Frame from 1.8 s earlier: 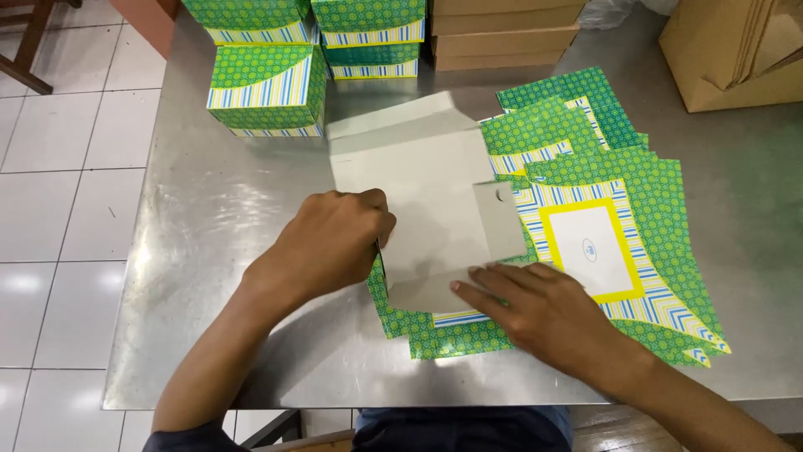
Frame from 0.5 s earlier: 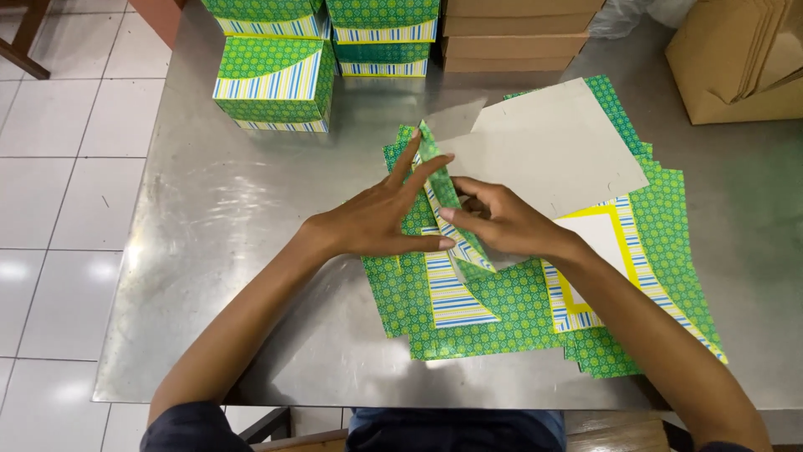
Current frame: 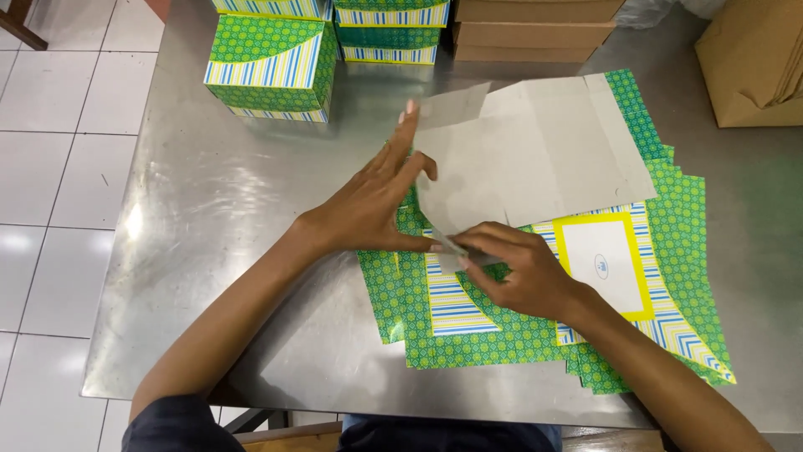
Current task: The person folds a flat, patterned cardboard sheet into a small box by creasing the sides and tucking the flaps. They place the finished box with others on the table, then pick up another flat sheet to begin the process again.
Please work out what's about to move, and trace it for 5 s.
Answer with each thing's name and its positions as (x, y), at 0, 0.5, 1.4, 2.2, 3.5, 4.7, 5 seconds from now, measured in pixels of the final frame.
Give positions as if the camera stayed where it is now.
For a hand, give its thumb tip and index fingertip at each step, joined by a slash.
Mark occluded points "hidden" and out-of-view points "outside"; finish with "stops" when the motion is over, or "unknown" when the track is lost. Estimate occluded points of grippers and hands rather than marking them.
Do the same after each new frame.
green patterned folding cardboard box: (527, 163) (526, 157) (531, 167) (533, 167) (536, 167) (543, 181) (536, 189)
left hand: (445, 249)/(435, 177) (439, 187)/(435, 177) (455, 222)/(460, 214) (463, 231)/(466, 228) (467, 238)/(473, 236) (451, 252)/(454, 251) (423, 231)/(438, 224)
right hand: (460, 263)/(448, 247) (470, 256)/(493, 218) (478, 242)/(480, 244) (480, 240)/(477, 250) (482, 238)/(480, 243) (468, 253)/(468, 250) (472, 246)/(465, 233)

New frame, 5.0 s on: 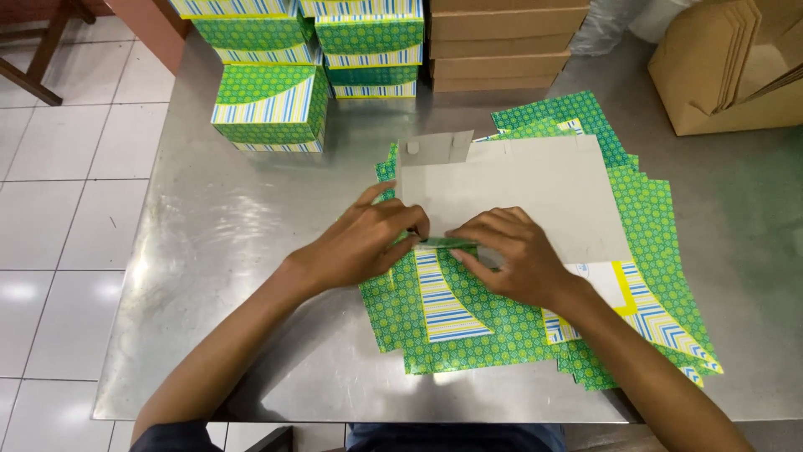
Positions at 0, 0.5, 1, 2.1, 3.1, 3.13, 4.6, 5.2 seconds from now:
green patterned folding cardboard box: (508, 196) (474, 193) (462, 178) (453, 189) (463, 191) (463, 191) (458, 189) (456, 190)
left hand: (411, 241)/(423, 233) (417, 242)/(420, 220) (418, 223)/(428, 217) (436, 239)/(444, 242) (435, 243)/(441, 250) (435, 243)/(442, 250) (441, 250)/(448, 252) (439, 245)/(442, 250)
right hand: (456, 252)/(449, 240) (473, 276)/(466, 237) (490, 220)/(479, 213) (468, 252)/(455, 209) (506, 235)/(491, 229) (505, 235)/(491, 229) (469, 239)/(461, 236) (466, 245)/(458, 242)

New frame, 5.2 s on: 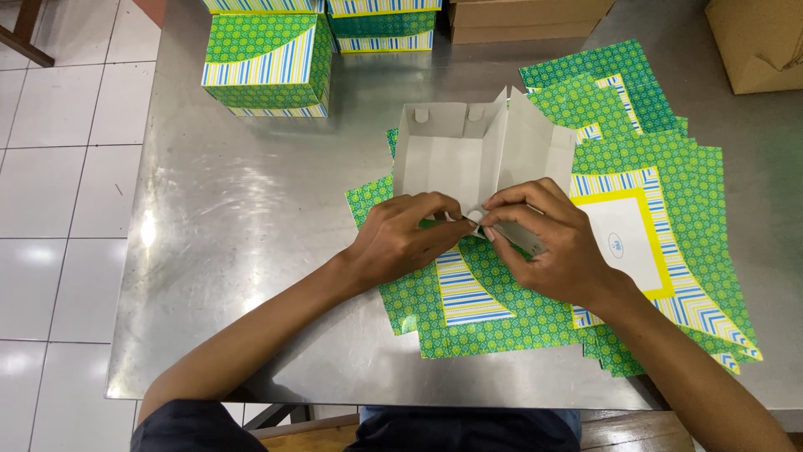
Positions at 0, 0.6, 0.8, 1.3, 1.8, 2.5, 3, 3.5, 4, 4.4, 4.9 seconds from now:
green patterned folding cardboard box: (481, 163) (480, 165) (481, 165) (481, 169) (483, 169) (475, 172) (489, 178) (496, 175) (490, 165) (484, 169) (493, 165)
left hand: (459, 225)/(463, 230) (468, 237)/(476, 228) (467, 236)/(475, 230) (467, 236)/(469, 235) (463, 240)/(466, 232) (442, 249)/(440, 225) (466, 261)/(466, 231) (462, 237)/(459, 232) (451, 214)/(453, 219) (471, 235)/(470, 232) (441, 221)/(451, 219)
right hand: (490, 226)/(482, 223) (488, 232)/(482, 230) (488, 233)/(482, 231) (487, 241)/(482, 240) (480, 241)/(477, 237) (495, 234)/(492, 227) (540, 212)/(530, 216) (487, 258)/(484, 226) (547, 233)/(537, 229) (495, 249)/(490, 236) (538, 229)/(538, 220)

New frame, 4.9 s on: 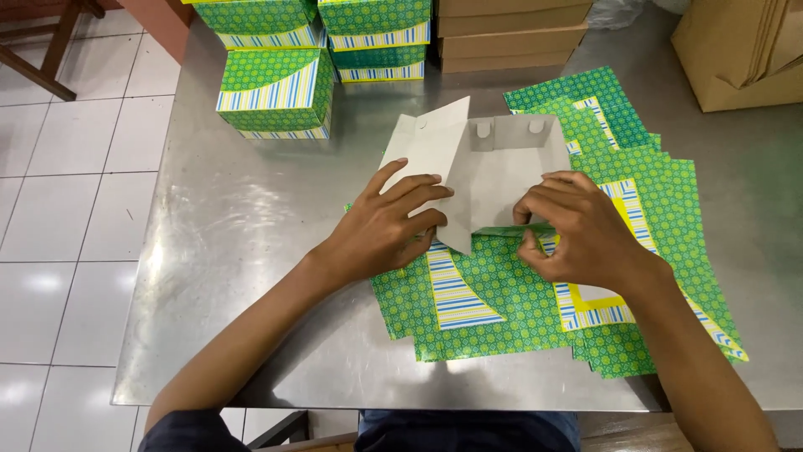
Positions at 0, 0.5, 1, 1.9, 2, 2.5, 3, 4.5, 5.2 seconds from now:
green patterned folding cardboard box: (479, 176) (476, 166) (472, 168) (460, 179) (460, 179) (463, 178) (461, 180) (468, 180) (477, 201)
left hand: (433, 227)/(442, 225) (437, 208)/(443, 204) (436, 204)/(444, 198) (451, 223)/(460, 217) (454, 228)/(463, 223) (455, 233)/(464, 229) (463, 251)/(473, 217) (438, 235)/(453, 228) (415, 207)/(417, 215)
right hand: (524, 234)/(523, 226) (553, 224)/(555, 219) (528, 231)/(521, 223) (476, 240)/(475, 247) (477, 242)/(476, 250) (476, 236)/(476, 245) (472, 236)/(476, 245) (475, 244)/(481, 237) (570, 145)/(555, 174)

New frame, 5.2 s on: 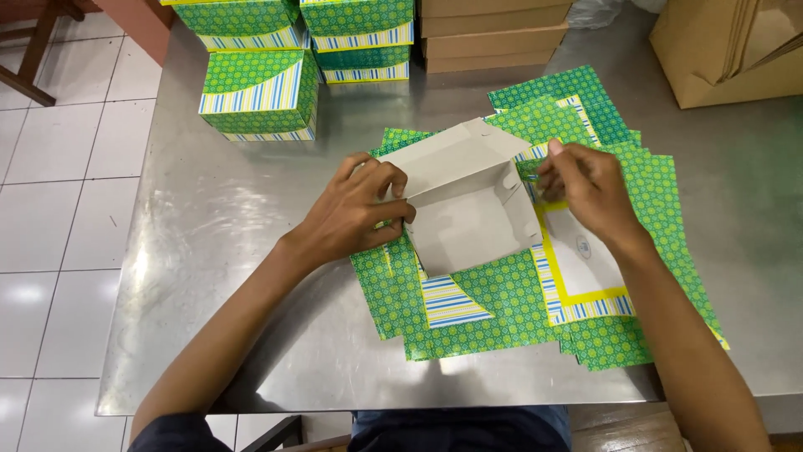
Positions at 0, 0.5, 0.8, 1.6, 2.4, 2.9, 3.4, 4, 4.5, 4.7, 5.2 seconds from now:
green patterned folding cardboard box: (462, 201) (464, 204) (477, 171) (464, 182) (464, 168) (446, 173) (446, 177) stops
left hand: (401, 209)/(403, 216) (401, 203)/(400, 212) (400, 150)/(380, 105) (523, 222)/(526, 156) (499, 191)/(490, 182) (500, 200)/(508, 186) (501, 204)/(506, 193) (507, 208)/(506, 194) (502, 212)/(496, 197) (507, 210)/(501, 196) (504, 214)/(496, 209)
right hand: (552, 144)/(538, 173) (528, 169)/(520, 168) (560, 154)/(556, 140) (544, 184)/(535, 178) (541, 190)/(551, 176) (526, 195)/(528, 187) (520, 193)/(522, 187) (512, 195)/(516, 191) (505, 205)/(510, 202) (507, 205)/(517, 199) (499, 202)/(517, 203)

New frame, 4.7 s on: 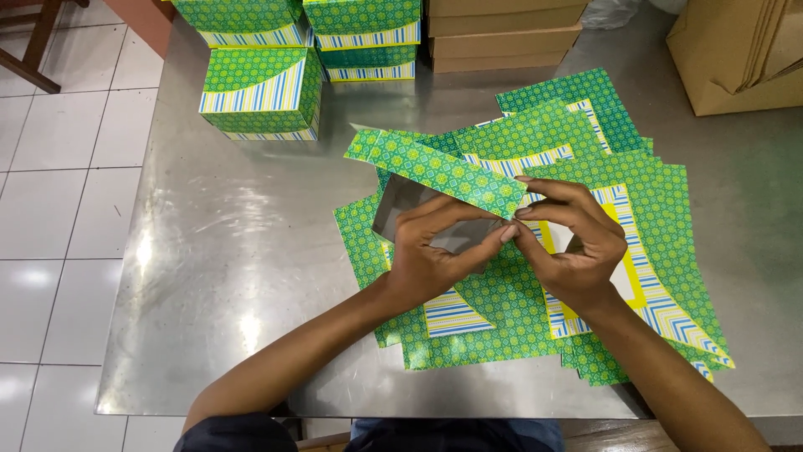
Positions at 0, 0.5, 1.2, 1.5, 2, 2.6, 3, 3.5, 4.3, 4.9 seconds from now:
green patterned folding cardboard box: (445, 195) (446, 194) (517, 184) (522, 186) (551, 199) (563, 192) (568, 192) stops
left hand: (510, 228)/(504, 213) (506, 232)/(498, 226) (427, 154)/(406, 128) (441, 165)/(439, 164) (482, 212)/(490, 217) (497, 222)/(499, 213) (498, 227)/(501, 214) (500, 228)/(503, 215) (504, 228)/(509, 217) (506, 232)/(512, 220)
right hand: (510, 220)/(521, 214) (502, 217)/(520, 219) (616, 141)/(629, 140) (611, 149)/(653, 146) (527, 230)/(534, 225) (544, 207)/(551, 208) (530, 215)/(537, 217) (529, 216)/(535, 219) (524, 222)/(536, 220) (519, 221)/(527, 219)

